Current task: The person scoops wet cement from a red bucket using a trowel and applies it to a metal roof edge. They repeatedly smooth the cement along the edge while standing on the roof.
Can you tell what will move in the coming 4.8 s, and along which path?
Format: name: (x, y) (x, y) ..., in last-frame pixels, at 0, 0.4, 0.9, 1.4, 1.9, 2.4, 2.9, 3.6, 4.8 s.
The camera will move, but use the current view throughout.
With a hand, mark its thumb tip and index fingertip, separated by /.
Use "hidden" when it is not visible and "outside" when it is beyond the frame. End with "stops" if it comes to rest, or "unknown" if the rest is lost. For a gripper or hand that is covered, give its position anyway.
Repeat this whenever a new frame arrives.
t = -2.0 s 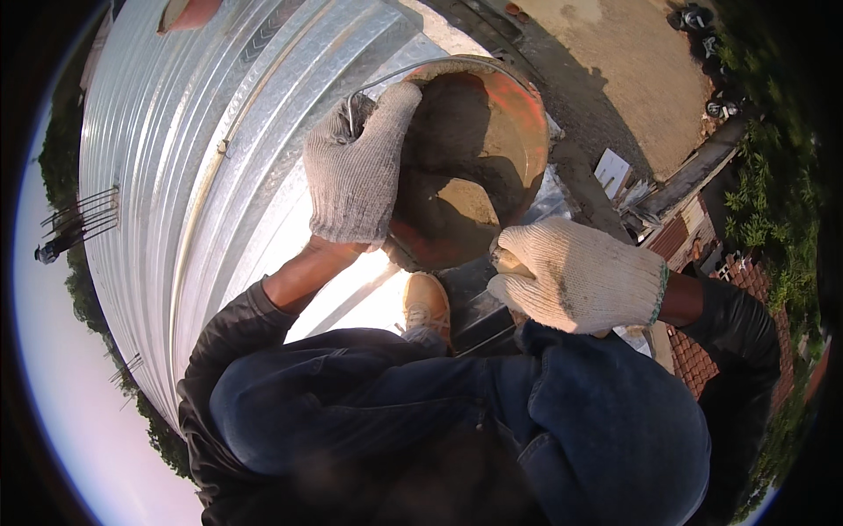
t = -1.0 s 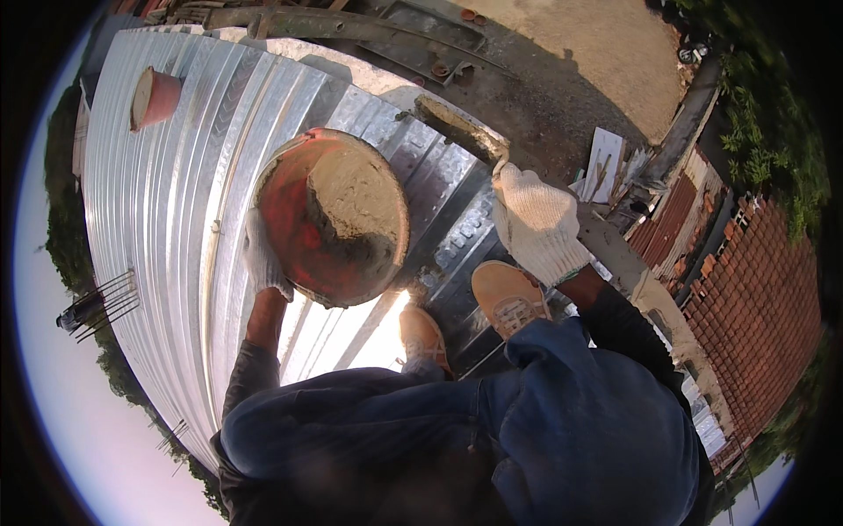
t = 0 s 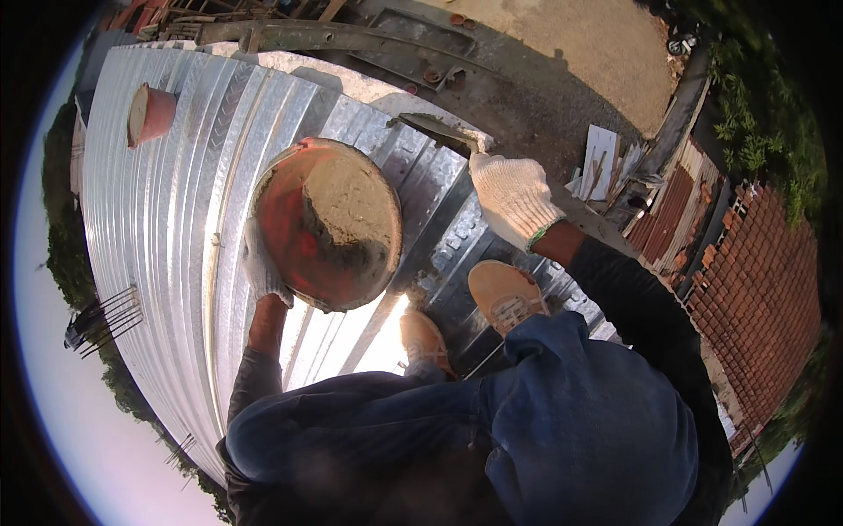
red cement bucket: (325, 225) (319, 227) (320, 227) (321, 227) (317, 232) (311, 235) (308, 255) (335, 247) (345, 206)
metal trowel: (454, 137) (469, 153) (405, 97) (461, 77) (469, 156) (477, 157) (514, 154) (546, 211) (306, 198)
left hand: (250, 224)/(264, 216) (251, 227)/(264, 215) (248, 228)/(259, 222) (248, 229)/(262, 220) (253, 231)/(269, 218) (243, 229)/(265, 217) (242, 249)/(260, 236) (255, 240)/(272, 239) (256, 178)/(296, 175)
right hand: (487, 190)/(486, 168) (503, 208)/(497, 183) (467, 94)/(455, 89) (529, 82)/(512, 71) (500, 217)/(504, 197) (519, 206)/(514, 191) (551, 205)/(548, 181) (564, 252)/(567, 236) (346, 210)/(378, 173)

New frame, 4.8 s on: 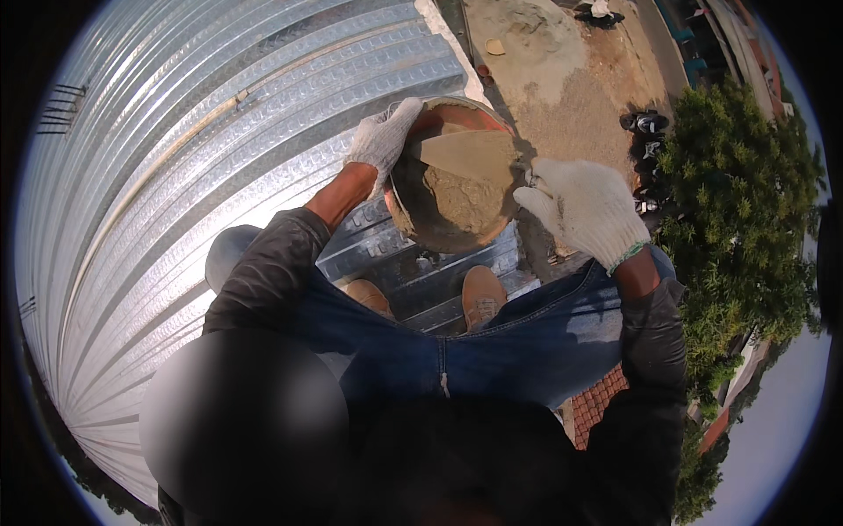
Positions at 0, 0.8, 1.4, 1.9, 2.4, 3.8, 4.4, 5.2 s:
red cement bucket: (452, 175) (463, 177) (463, 188) (457, 181) (459, 187) (373, 188) (395, 180) (394, 179)
metal trowel: (485, 159) (469, 191) (485, 194) (464, 219) (475, 204) (546, 180) (502, 189) (518, 216)
left hand: (417, 98)/(418, 120) (441, 107)/(435, 122) (450, 110)/(433, 130) (422, 104)/(415, 129) (423, 112)/(417, 132) (316, 129)/(316, 134) (347, 114)/(342, 119) (348, 109)/(344, 111)
right hand: (528, 194)/(547, 190) (506, 216)/(507, 203) (507, 223)/(521, 210) (483, 249)/(498, 244) (494, 230)/(506, 225) (536, 237)/(546, 231) (490, 243)/(500, 231) (511, 258)/(516, 250)

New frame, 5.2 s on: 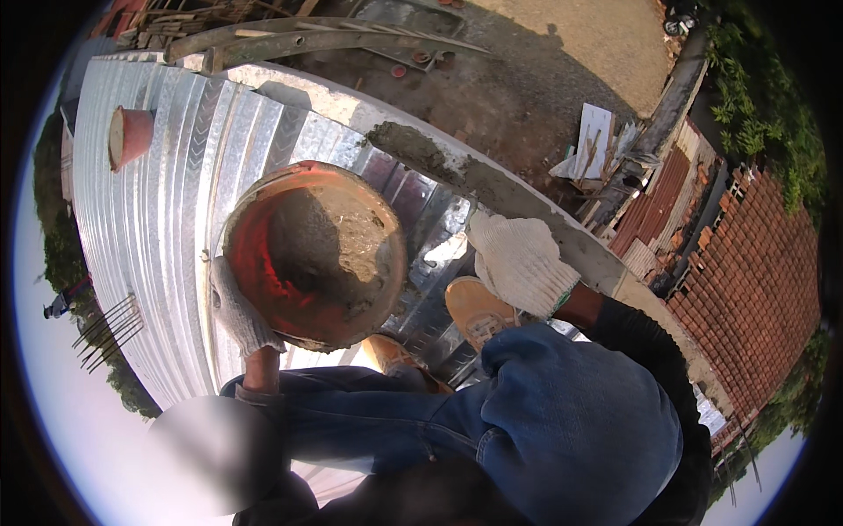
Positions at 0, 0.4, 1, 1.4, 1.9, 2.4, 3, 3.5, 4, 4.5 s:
red cement bucket: (314, 255) (313, 257) (317, 257) (325, 247) (331, 239) (332, 243) (333, 246) (325, 247) (326, 251) (316, 260)
metal trowel: (461, 195) (426, 150) (495, 226) (461, 200) (497, 208) (448, 168) (511, 226) (487, 196) (473, 177) (467, 191)
left hand: (219, 264)/(229, 252) (217, 266)/(229, 255) (225, 270)/(234, 258) (233, 233)/(250, 222) (237, 217)/(252, 207) (242, 218)/(257, 211) (241, 225)/(259, 221) (233, 232)/(248, 224) (232, 241)/(246, 232) (225, 259)/(234, 250)
right hand: (481, 255)/(484, 239) (459, 206)/(461, 188) (510, 266)/(512, 250) (477, 250)/(482, 235) (532, 273)/(536, 254) (488, 217)/(485, 198) (535, 277)/(537, 265) (512, 264)/(520, 249) (498, 242)/(507, 224) (504, 258)/(504, 236)

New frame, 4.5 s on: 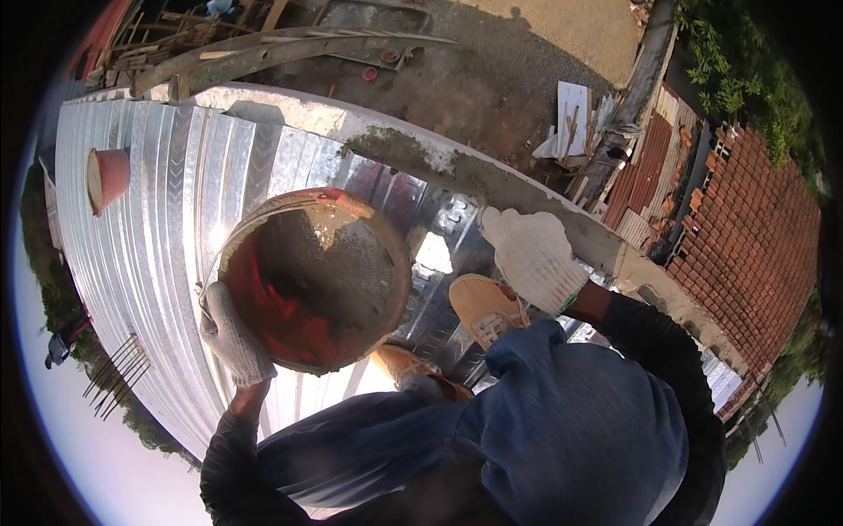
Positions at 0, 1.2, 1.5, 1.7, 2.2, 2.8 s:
metal trowel: (457, 188) (446, 178) (442, 134) (413, 138) (423, 139) (418, 225)
left hand: (217, 293)/(225, 281) (212, 301)/(223, 290) (216, 296)/(228, 283) (219, 288)/(232, 275) (226, 285)/(240, 270) (234, 273)/(252, 263)
right hand: (504, 252)/(501, 230) (510, 226)/(501, 206) (493, 183)/(492, 160) (470, 163)/(473, 155) (493, 151)/(482, 141) (512, 289)/(512, 247)

